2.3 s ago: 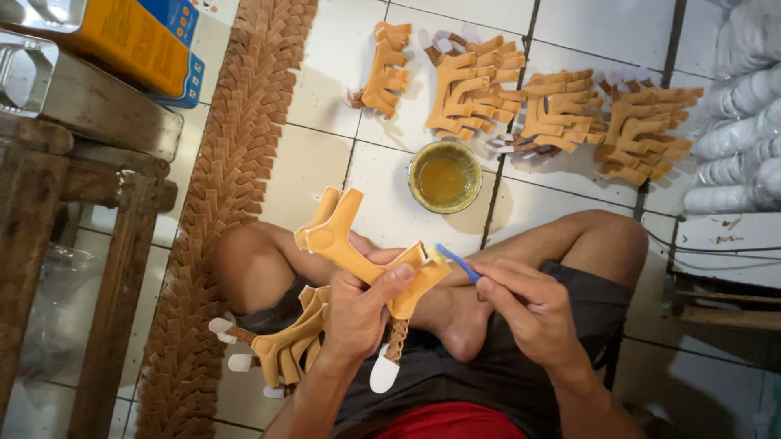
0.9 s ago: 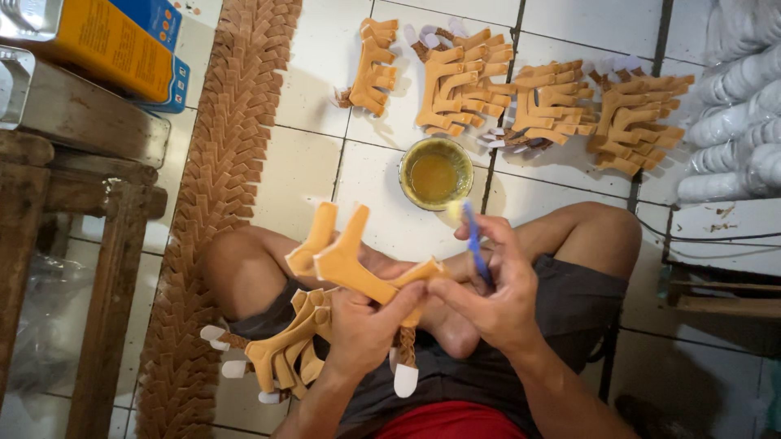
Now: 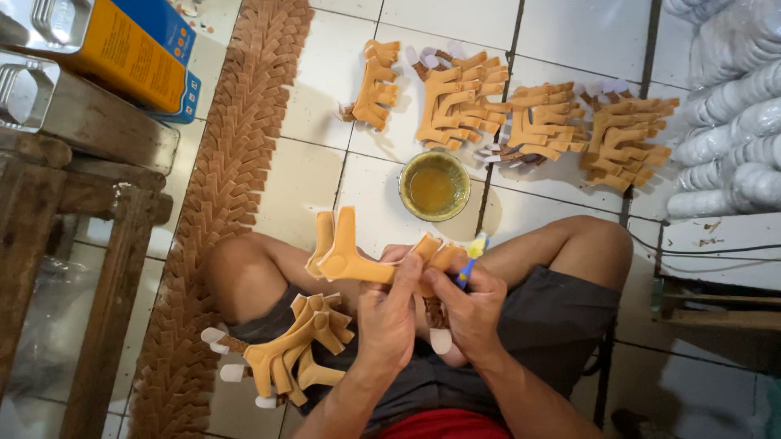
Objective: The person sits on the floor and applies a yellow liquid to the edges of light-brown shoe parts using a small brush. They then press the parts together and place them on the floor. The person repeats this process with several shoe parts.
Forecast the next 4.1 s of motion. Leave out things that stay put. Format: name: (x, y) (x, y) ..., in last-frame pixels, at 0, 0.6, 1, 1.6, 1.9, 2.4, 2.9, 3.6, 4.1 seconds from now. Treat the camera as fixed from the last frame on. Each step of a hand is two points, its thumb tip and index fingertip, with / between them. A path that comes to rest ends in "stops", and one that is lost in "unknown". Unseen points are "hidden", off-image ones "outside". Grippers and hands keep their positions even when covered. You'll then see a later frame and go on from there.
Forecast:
blue toothbrush: (470, 262) (449, 188) (457, 193) (489, 237) (461, 227) (510, 222) (463, 245) (607, 220) (482, 257)
pair of light-brown sandal uppers: (376, 268) (333, 256) (323, 275) (409, 299) (403, 302) (395, 289) (406, 290) (394, 285) (400, 266)
left hand: (412, 262)/(421, 256) (306, 245)/(314, 234) (301, 252)/(301, 231) (410, 270)/(418, 235) (406, 277)/(415, 236) (391, 257)/(393, 221) (400, 258)/(399, 220) (395, 254)/(392, 218) (374, 230)/(370, 207)
right hand: (431, 274)/(430, 262) (466, 210)/(461, 197) (475, 208)/(472, 202) (517, 264)/(515, 243) (492, 254)/(486, 232) (525, 245)/(518, 224) (493, 263)/(484, 243) (613, 243)/(606, 231) (449, 274)/(446, 259)

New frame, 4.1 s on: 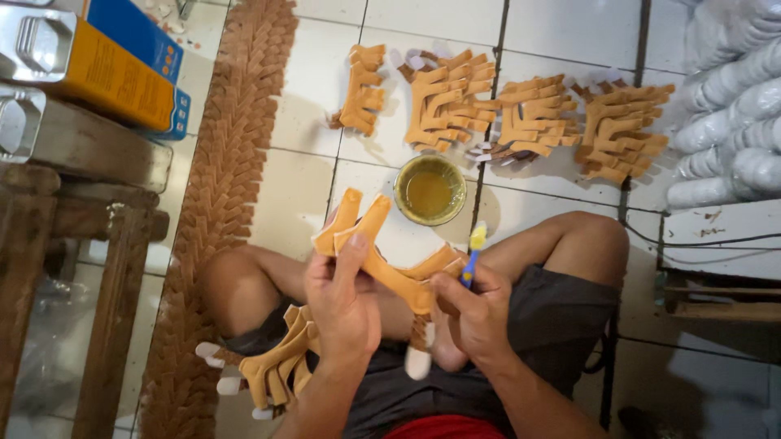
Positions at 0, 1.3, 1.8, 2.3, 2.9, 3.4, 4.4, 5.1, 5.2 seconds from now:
blue toothbrush: (471, 260) (507, 237) (437, 195) (549, 229) (461, 241) (596, 195) (451, 245) (441, 270) (454, 257)
pair of light-brown sandal uppers: (386, 273) (340, 269) (312, 275) (353, 253) (347, 257) (333, 240) (366, 176) (342, 198) (342, 198)
left hand: (354, 239)/(352, 215) (385, 290)/(389, 253) (357, 282)/(357, 256) (395, 266)/(392, 231) (392, 270)/(389, 231) (368, 250)/(366, 220) (372, 182)/(371, 164) (355, 198)/(350, 182) (359, 198)/(357, 176)
right hand: (439, 278)/(436, 263) (523, 261)/(517, 237) (449, 203)/(455, 207) (568, 249)/(567, 241) (490, 265)/(481, 248) (603, 214)/(593, 199) (434, 257)/(438, 243) (422, 275)/(426, 276) (440, 265)/(442, 257)

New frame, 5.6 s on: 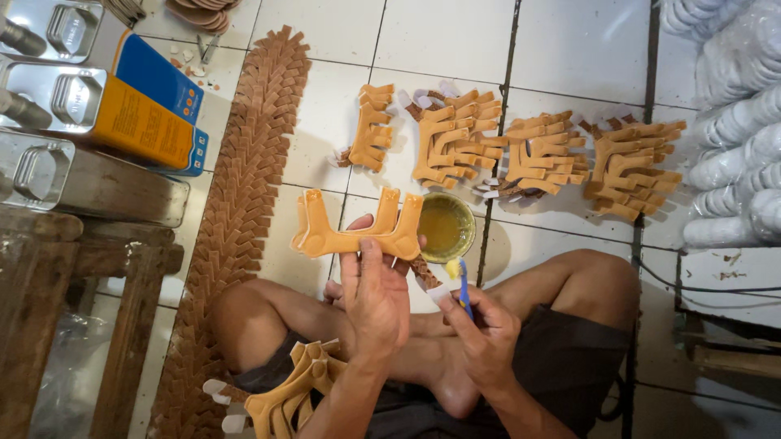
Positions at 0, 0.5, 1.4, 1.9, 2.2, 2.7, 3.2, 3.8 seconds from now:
blue toothbrush: (463, 287) (534, 234) (514, 244) (512, 248) (510, 248) (507, 248) stops
pair of light-brown sandal uppers: (356, 241) (321, 152) (356, 115) (358, 122) (355, 118) (360, 120) (359, 128) (364, 128)
left hand: (368, 242)/(370, 217) (325, 163)/(325, 140) (352, 122)/(354, 107) (354, 130)/(354, 118) (352, 126)/(353, 115) (356, 131)/(358, 122) (353, 138)/(352, 129) (357, 133)/(355, 130)
right hand: (448, 302)/(451, 296) (523, 251)/(512, 249) (508, 263)/(497, 260) (505, 265)/(496, 261) (504, 266)/(496, 261) stops

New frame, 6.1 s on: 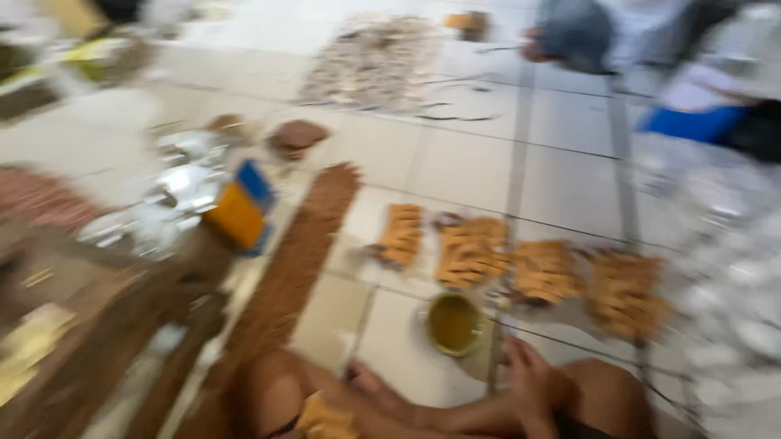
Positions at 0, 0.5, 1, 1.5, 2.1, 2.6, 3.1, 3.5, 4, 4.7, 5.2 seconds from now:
blue toothbrush: hidden (506, 315) (504, 322) (378, 402) (396, 395) (440, 365) (507, 370) (518, 363) (501, 365) (497, 376) (500, 382)
pair of light-brown sandal uppers: hidden (324, 420) (278, 424) (275, 438) (290, 438) (261, 381) (425, 358) (415, 359) (411, 363) (412, 389) (401, 395)
left hand: (330, 428)/(330, 416) (314, 424)/(310, 409) (271, 423)/(264, 418) outside outside (268, 402)/(263, 393) (428, 367)/(426, 340) (384, 349)/(402, 341) (422, 377)/(422, 351) (436, 405)/(439, 380) (433, 422)/(435, 400)
right hand: (515, 342)/(509, 338) (502, 320)/(496, 322) (503, 341)/(496, 333) (370, 413)/(357, 421) (396, 393)/(376, 402) (428, 375)/(414, 377) (470, 380)/(472, 382) (486, 373)/(488, 380) (471, 378)/(467, 381) (462, 394)/(464, 383) (474, 397)/(466, 402)

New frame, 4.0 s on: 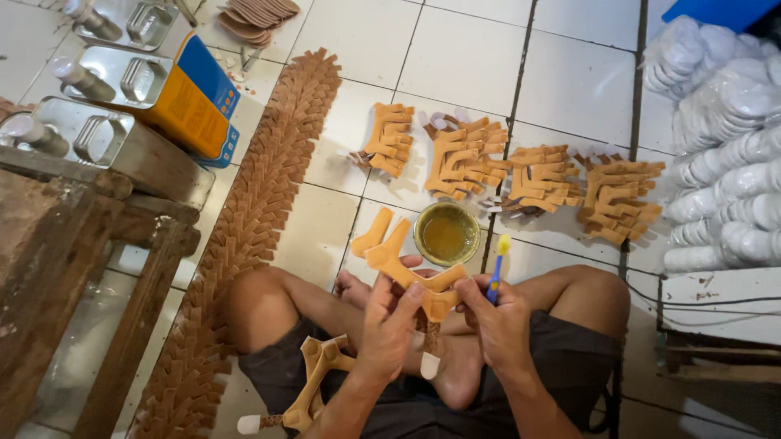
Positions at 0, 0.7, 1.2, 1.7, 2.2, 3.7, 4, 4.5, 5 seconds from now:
blue toothbrush: (497, 271) (492, 281) (495, 287) (501, 293) (517, 284) (495, 280) (491, 281) (492, 212) (429, 244)
pair of light-brown sandal uppers: (403, 271) (404, 296) (393, 302) (408, 292) (417, 282) (405, 292) (410, 298) (371, 317) (332, 321)
left hand: (416, 285)/(415, 259) (430, 311)/(432, 286) (427, 327)/(429, 306) (417, 305)/(423, 290) (409, 286)/(412, 271) (385, 270)/(395, 264) (384, 280)/(395, 275) (346, 289)/(354, 274) (307, 298)/(314, 279)
right hand: (465, 284)/(460, 287) (456, 299)/(457, 289) (468, 302)/(459, 306) (461, 302)/(466, 305) (474, 292)/(475, 286) (457, 293)/(452, 294) (457, 296)/(455, 296) (480, 217)/(482, 208) (443, 254)/(437, 243)

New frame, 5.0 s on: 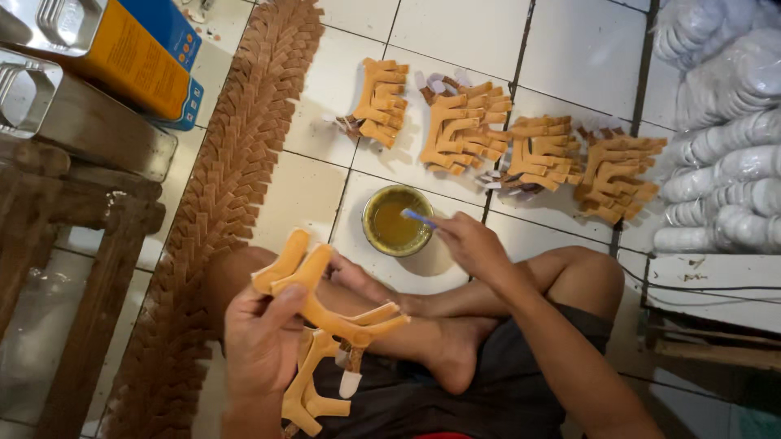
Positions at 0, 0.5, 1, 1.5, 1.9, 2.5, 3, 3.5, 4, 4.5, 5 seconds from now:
blue toothbrush: (421, 219) (481, 222) (459, 265) (466, 259) (487, 254) (468, 266) (544, 256) (487, 283) (462, 281) (466, 258) (464, 284)
pair of light-brown sandal uppers: (322, 312) (332, 317) (399, 318) (399, 326) (395, 317) (406, 318) (399, 302) (394, 285) (373, 282) (374, 287) (364, 285)
left hand: (293, 288)/(300, 265) (312, 291)/(315, 269) (400, 298)/(402, 263) (400, 305)/(407, 266) (395, 294)/(396, 254) (403, 294)/(405, 255) (390, 278)/(385, 239) (431, 307)/(434, 282) (423, 309)/(422, 278) (425, 316)/(424, 282) (417, 305)/(414, 269)
right hand: (435, 230)/(429, 218) (501, 238)/(493, 222) (484, 290)/(479, 267) (486, 291)/(479, 271) (504, 280)/(496, 261) (492, 297)/(486, 275) (524, 283)/(513, 258) (454, 296)/(456, 296) (486, 305)/(480, 283) (490, 286)/(487, 263) (486, 307)/(480, 288)

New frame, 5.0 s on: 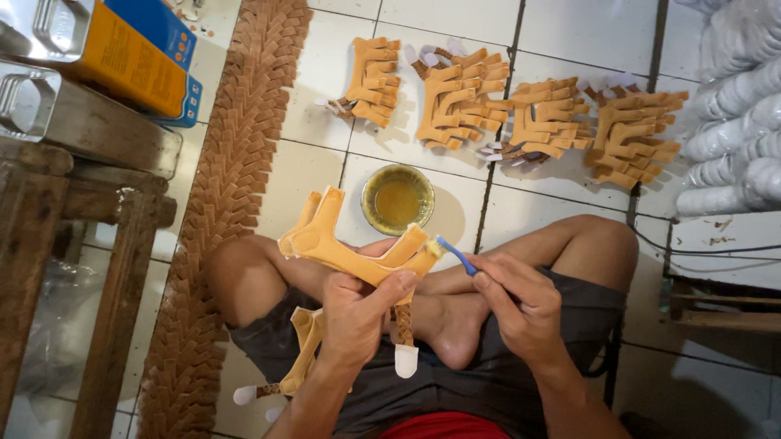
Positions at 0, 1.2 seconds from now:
blue toothbrush: (455, 254) (514, 213)
pair of light-brown sandal uppers: (354, 260) (351, 234)
left hand: (407, 277)/(404, 241) (382, 243)/(385, 220)
right hand: (479, 275)/(472, 256) (528, 235)/(517, 219)

